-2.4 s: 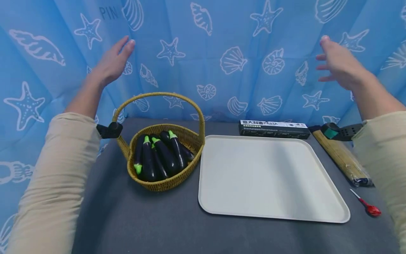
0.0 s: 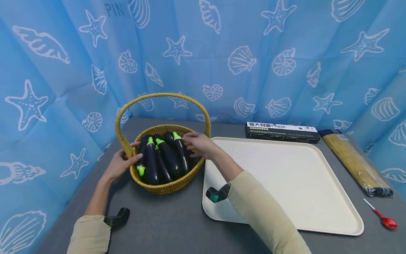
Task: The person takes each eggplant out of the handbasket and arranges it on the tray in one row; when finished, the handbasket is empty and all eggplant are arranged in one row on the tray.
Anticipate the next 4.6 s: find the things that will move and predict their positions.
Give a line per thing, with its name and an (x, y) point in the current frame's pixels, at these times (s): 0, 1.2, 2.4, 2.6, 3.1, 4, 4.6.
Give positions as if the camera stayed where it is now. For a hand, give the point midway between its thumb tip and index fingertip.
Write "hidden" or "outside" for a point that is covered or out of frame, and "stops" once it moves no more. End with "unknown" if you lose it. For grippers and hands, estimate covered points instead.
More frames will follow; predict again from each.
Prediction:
dark eggplant with green stem: (181, 152) (178, 148) (194, 158) (204, 165) (222, 160) (219, 163) (213, 166)
right hand: (187, 137) (181, 141) (198, 147) (206, 153) (225, 149) (223, 153) (218, 158)

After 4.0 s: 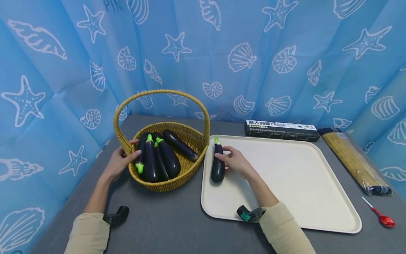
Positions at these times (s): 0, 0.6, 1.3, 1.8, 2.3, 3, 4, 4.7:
dark eggplant with green stem: (218, 162) (212, 164) (210, 165) (206, 167) stops
dark eggplant with green stem: (169, 157) (169, 157) (169, 157) (169, 157) (169, 157) (169, 157) (169, 151) (185, 152)
right hand: (223, 151) (217, 156) (218, 156) (222, 149) (198, 143) (178, 146) (175, 145) (193, 148)

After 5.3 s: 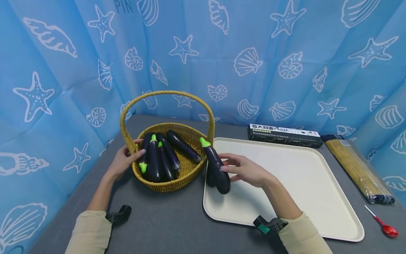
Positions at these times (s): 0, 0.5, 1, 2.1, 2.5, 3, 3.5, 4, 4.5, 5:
dark eggplant with green stem: (216, 167) (232, 168) (230, 164) (225, 166) stops
right hand: (223, 162) (239, 164) (238, 160) (232, 161) (233, 162) (241, 155) (228, 149) (198, 149) (175, 152) (164, 152)

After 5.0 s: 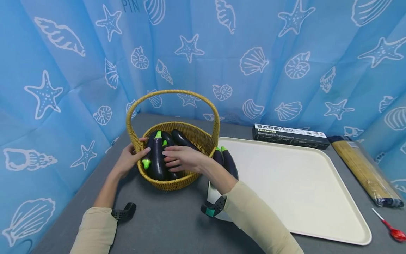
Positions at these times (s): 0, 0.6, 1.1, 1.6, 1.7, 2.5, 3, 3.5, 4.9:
dark eggplant with green stem: (158, 156) (155, 156) (163, 151) (182, 150) (188, 151) (225, 172) (245, 166) (245, 168) (246, 170)
right hand: (169, 151) (160, 154) (168, 146) (189, 144) (194, 147) (231, 166) (250, 163) stops

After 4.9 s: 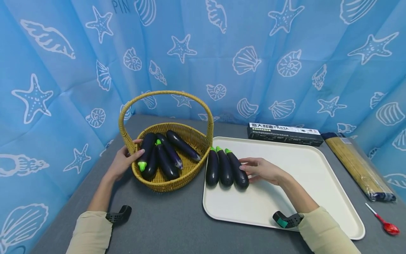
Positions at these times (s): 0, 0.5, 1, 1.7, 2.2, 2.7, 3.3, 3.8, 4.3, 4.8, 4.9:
right hand: (245, 164) (245, 162) (242, 164) (246, 148) (223, 142) (191, 139) (183, 133) (185, 135) (183, 145) stops

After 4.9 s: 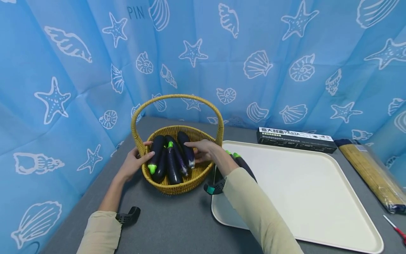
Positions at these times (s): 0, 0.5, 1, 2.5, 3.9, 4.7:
slender purple eggplant with pale stem: (187, 149) (186, 146) (199, 153) (265, 170) (258, 174) (263, 173)
right hand: (192, 146) (189, 141) (202, 145) (267, 162) (260, 160) (264, 159)

